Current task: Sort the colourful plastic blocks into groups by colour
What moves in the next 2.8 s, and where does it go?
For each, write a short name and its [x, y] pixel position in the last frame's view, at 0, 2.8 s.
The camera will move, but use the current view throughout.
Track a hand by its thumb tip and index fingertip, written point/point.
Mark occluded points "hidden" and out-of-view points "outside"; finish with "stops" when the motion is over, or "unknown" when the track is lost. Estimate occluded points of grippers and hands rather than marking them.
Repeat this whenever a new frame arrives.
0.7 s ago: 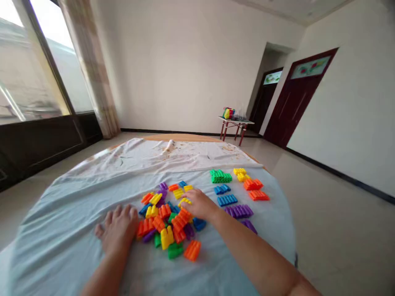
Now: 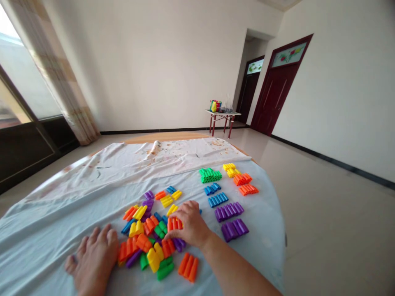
orange three-tube block: [175, 224] [243, 176]
right hand: [163, 240]/[169, 218] [199, 241]/[193, 227]

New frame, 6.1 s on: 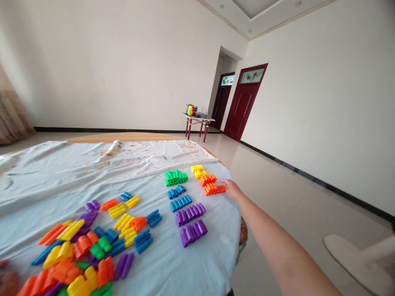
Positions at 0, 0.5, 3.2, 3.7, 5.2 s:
orange two-tube block: [106, 271] [106, 271] [220, 187] hidden hidden
purple two-tube block: [124, 266] [124, 266] [124, 266] [124, 266] [134, 264]
right hand: [227, 189]/[220, 182] [175, 200]/[165, 195] [222, 191]/[217, 183] [218, 186]/[212, 179] [142, 273]/[130, 254]

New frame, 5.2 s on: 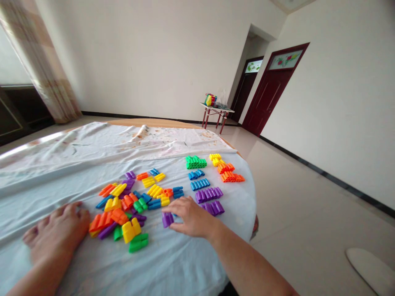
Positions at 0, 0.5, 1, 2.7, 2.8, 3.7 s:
purple two-tube block: [167, 219] [204, 190] [198, 194] stops
blue two-tube block: [177, 207] [177, 207] [177, 207] [193, 173] stops
right hand: [170, 229]/[161, 213] [206, 196]/[199, 185] [189, 200]/[184, 188] [197, 174]/[190, 168] [197, 175]/[189, 169] [175, 199]/[171, 193]

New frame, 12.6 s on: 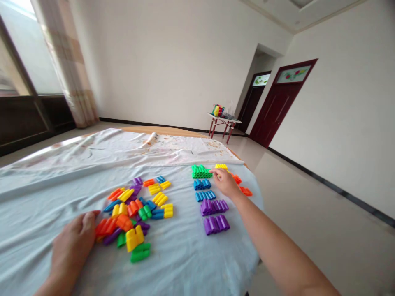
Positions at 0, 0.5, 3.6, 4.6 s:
yellow two-tube block: [135, 238] [131, 242] [217, 166] [222, 171]
right hand: [214, 176]/[207, 173] [119, 262]/[120, 237] [215, 165]/[208, 164] [156, 227]/[155, 215]

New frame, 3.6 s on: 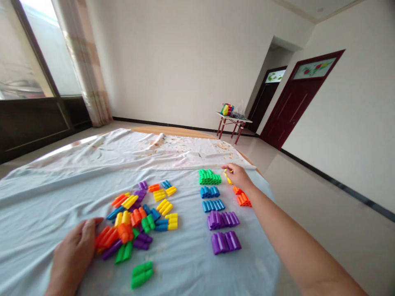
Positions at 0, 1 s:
yellow two-tube block: [228, 173] [233, 180]
right hand: [225, 172]/[218, 170] [160, 239]/[160, 225]

